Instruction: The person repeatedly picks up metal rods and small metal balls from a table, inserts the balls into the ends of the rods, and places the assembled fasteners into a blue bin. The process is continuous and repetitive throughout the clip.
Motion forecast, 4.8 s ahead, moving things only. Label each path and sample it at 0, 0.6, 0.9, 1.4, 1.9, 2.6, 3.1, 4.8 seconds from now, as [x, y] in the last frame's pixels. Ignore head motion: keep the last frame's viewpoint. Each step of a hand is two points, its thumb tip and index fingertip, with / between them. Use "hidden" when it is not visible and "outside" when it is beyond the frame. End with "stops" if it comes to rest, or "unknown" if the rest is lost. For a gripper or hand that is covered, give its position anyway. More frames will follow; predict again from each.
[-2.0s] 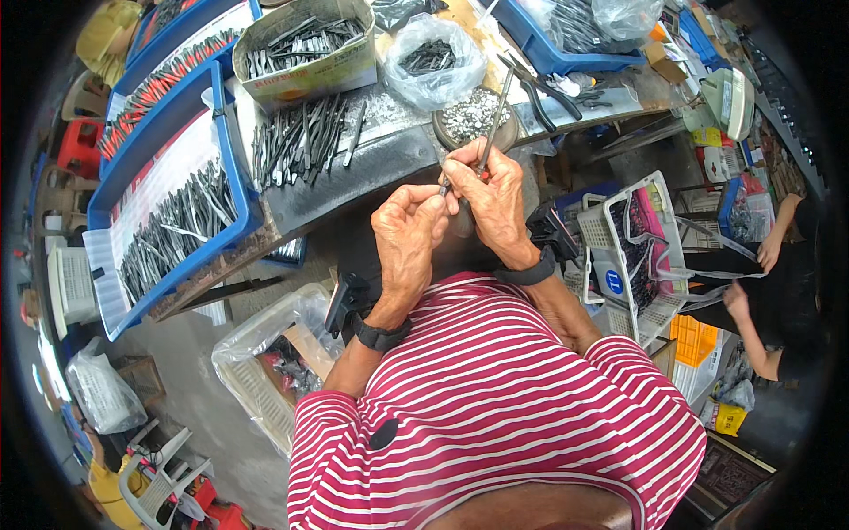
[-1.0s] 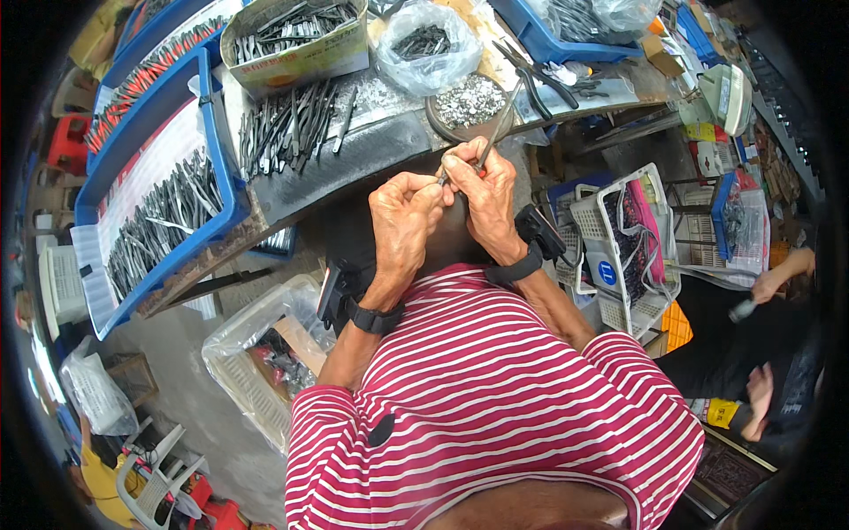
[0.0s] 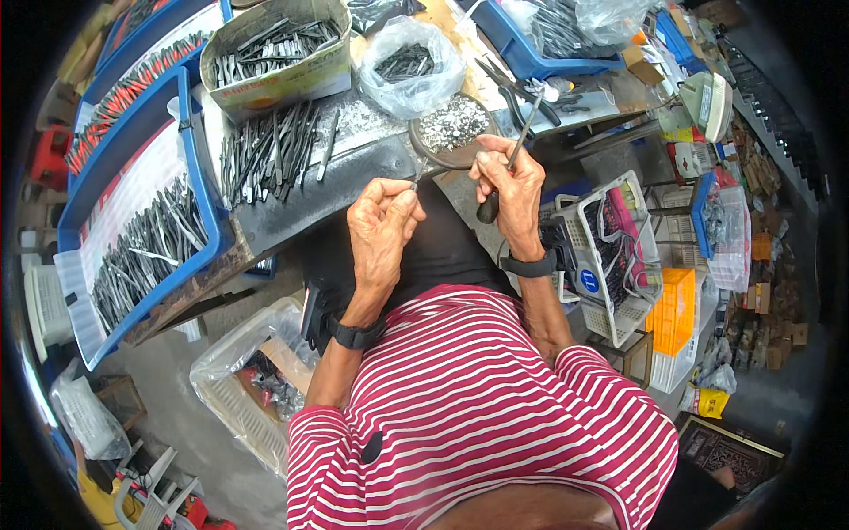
dark-handled metal hand tool: [511, 160] [449, 157] [442, 158] [452, 158] [471, 159] [485, 161] [477, 159] [472, 169]
slim dark metal rod: [417, 182] [400, 180] [400, 180] [405, 180] [412, 177] [425, 167] [427, 170] [435, 174]
left hand: [412, 188]/[414, 189] [397, 189]/[399, 184] [398, 192]/[399, 187] [403, 194]/[403, 189] [408, 190]/[410, 187] [420, 183]/[422, 176] [424, 186]/[422, 178] [430, 195]/[433, 190]
right hand: [484, 154]/[478, 144] [445, 170]/[445, 146] [440, 172]/[441, 150] [456, 173]/[456, 155] [461, 171]/[464, 162] [447, 172]/[447, 174] [437, 172]/[436, 173] [437, 177]/[436, 178]

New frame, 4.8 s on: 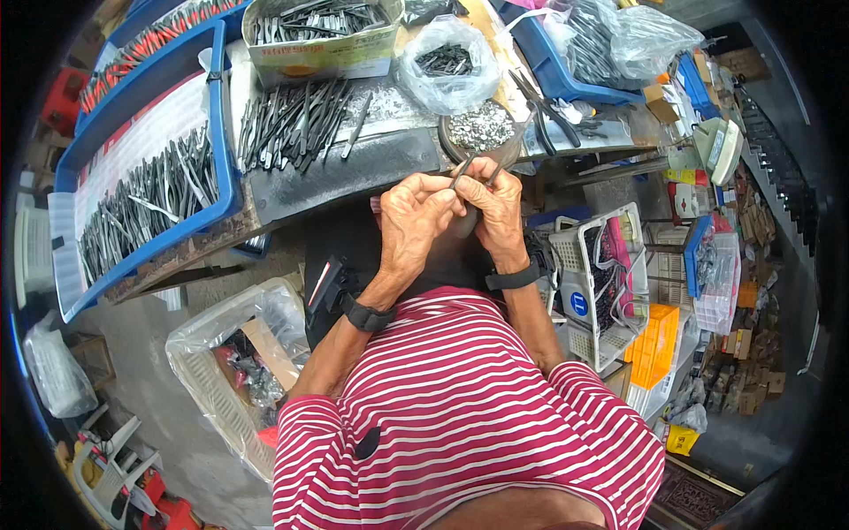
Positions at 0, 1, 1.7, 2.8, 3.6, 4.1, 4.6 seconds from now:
dark-handled metal hand tool: [496, 174] [498, 177] [500, 161] [473, 116] [526, 127] [524, 178] [471, 165]
slim dark metal rod: [459, 172] [454, 176] [421, 145] [415, 152] [420, 139] [440, 161] [445, 172]
left hand: [452, 192]/[454, 188] [441, 188]/[446, 178] [413, 163]/[411, 151] [410, 162]/[407, 153] [417, 156]/[416, 144] [436, 177]/[435, 167] [441, 186]/[440, 175]
right hand: [461, 175]/[459, 177] [458, 176]/[456, 180] [513, 143]/[496, 129] [454, 109]/[447, 87] [505, 127]/[498, 116] [494, 176]/[494, 167] [479, 175]/[484, 152]

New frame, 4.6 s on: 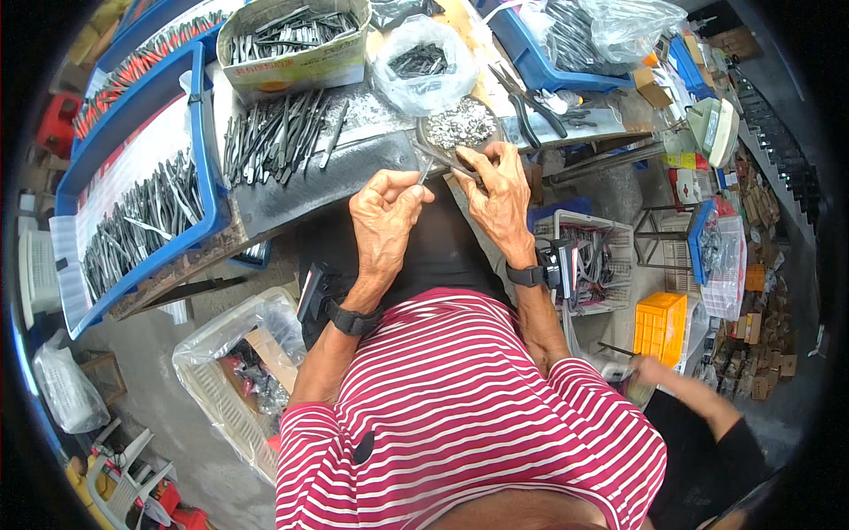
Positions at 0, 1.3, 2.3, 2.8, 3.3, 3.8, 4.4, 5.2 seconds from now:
dark-handled metal hand tool: [454, 164] [488, 170] [487, 166] [484, 162] [471, 165] [458, 176] [454, 172] [449, 168]
slim dark metal rod: [424, 174] [426, 176] [432, 178] [433, 180] [417, 171] [409, 161] [404, 161] [402, 173]
left hand: [421, 188]/[420, 177] [417, 193]/[417, 181] [417, 197]/[420, 188] [418, 199]/[418, 192] [406, 194]/[407, 183] [401, 180]/[401, 172] stops
right hand: [462, 174]/[466, 150] [436, 185]/[441, 177] [432, 192]/[450, 179] [432, 192]/[449, 169] [421, 179]/[427, 158] [413, 171]/[419, 159] [415, 164]/[407, 156] [406, 173]/[407, 174]

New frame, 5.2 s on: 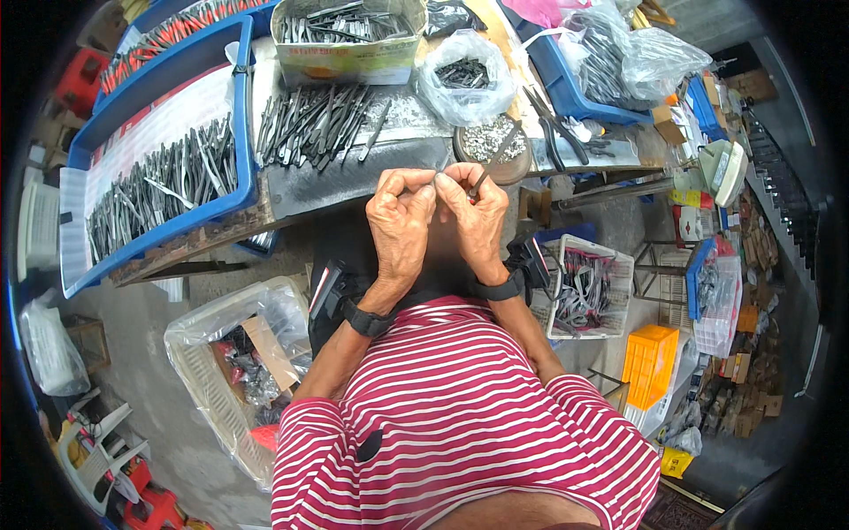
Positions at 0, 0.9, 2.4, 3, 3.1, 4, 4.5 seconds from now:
dark-handled metal hand tool: [482, 179] [470, 167] [490, 82] [435, 70] [435, 68] [471, 71] [515, 105]
left hand: [430, 188]/[432, 177] [418, 169]/[421, 158] [369, 98]/[378, 80] [329, 35]/[338, 26] [329, 29]/[340, 21] [333, 30]/[337, 24] [412, 84]/[412, 80]
right hand: [441, 178]/[441, 179] [444, 165]/[436, 179] [476, 90]/[475, 89] [441, 87]/[448, 82] [441, 86]/[448, 83] [468, 84]/[476, 86] [475, 113]/[482, 114]

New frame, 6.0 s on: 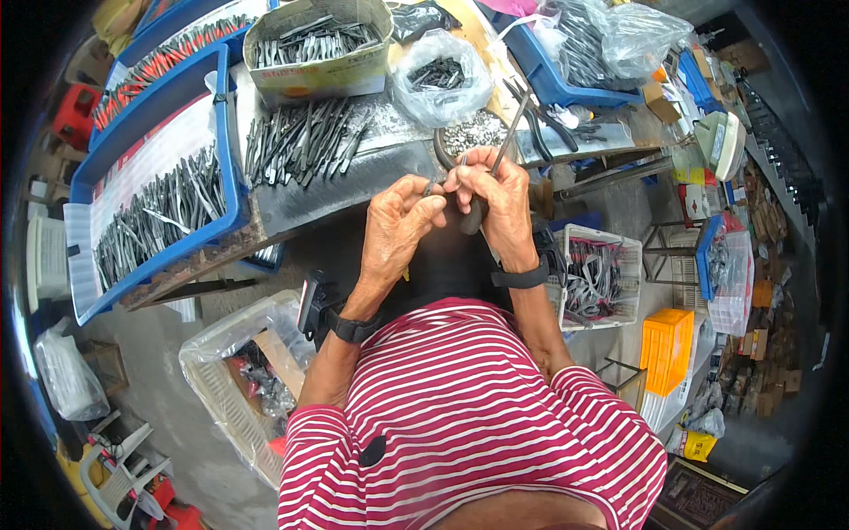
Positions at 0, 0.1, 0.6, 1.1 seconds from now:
short dark metal insert: [459, 164] [457, 166] [452, 180] [448, 184]

